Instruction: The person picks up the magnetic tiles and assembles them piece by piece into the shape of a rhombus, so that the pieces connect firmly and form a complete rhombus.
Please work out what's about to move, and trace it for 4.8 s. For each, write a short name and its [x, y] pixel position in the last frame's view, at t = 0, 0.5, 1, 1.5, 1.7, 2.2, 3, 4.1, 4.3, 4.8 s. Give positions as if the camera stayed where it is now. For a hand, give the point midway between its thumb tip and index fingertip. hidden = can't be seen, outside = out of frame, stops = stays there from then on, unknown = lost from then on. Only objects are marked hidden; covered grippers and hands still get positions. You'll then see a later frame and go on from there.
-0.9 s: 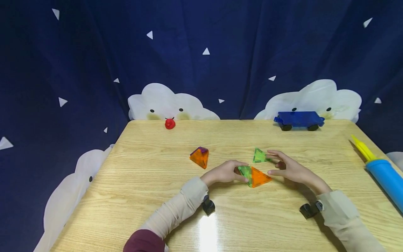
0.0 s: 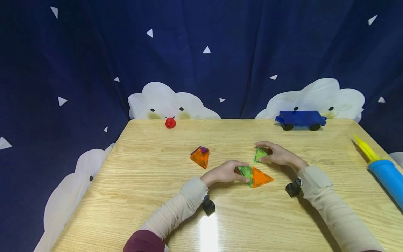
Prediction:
green triangular magnetic tile: [260, 155] [264, 156] [269, 157] [273, 162] [273, 162] [266, 164] [264, 167] [262, 169] [262, 169] [262, 172]
green triangular magnetic tile: [247, 174] [247, 173] [247, 173] [247, 172] [247, 171] [247, 170] [248, 171] [252, 170] stops
left hand: [252, 172] [251, 172] [251, 172] [251, 170] [251, 169] [252, 168] [253, 168] stops
right hand: [257, 152] [261, 153] [267, 155] [274, 163] [275, 162] [269, 164] [264, 163] [261, 168] stops

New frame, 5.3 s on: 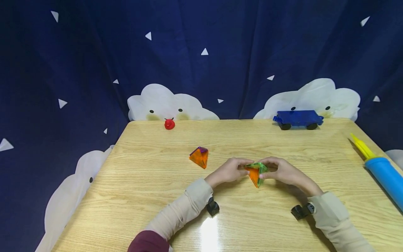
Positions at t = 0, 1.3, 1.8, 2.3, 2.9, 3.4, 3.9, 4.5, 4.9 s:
orange and purple magnetic tile pyramid: [200, 157] [200, 157] [200, 157] [204, 159] [217, 165] [224, 167] stops
green triangular magnetic tile: [261, 171] [261, 173] [260, 173] [259, 171] [253, 169] [247, 167] [244, 166] [242, 165] [238, 165]
green triangular magnetic tile: [254, 166] [257, 166] [257, 166] [256, 165] [251, 162] [246, 161] [242, 159] [241, 159] [238, 159]
orange triangular magnetic tile: [254, 175] [253, 173] [253, 173] [251, 172] [246, 169] [241, 167] [236, 166] stops
left hand: [254, 167] [226, 143] [208, 149] [210, 155] [222, 160] [230, 163] [233, 163] stops
right hand: [259, 169] [258, 171] [258, 171] [256, 169] [250, 166] [245, 164] [241, 164] [240, 163] [236, 162]

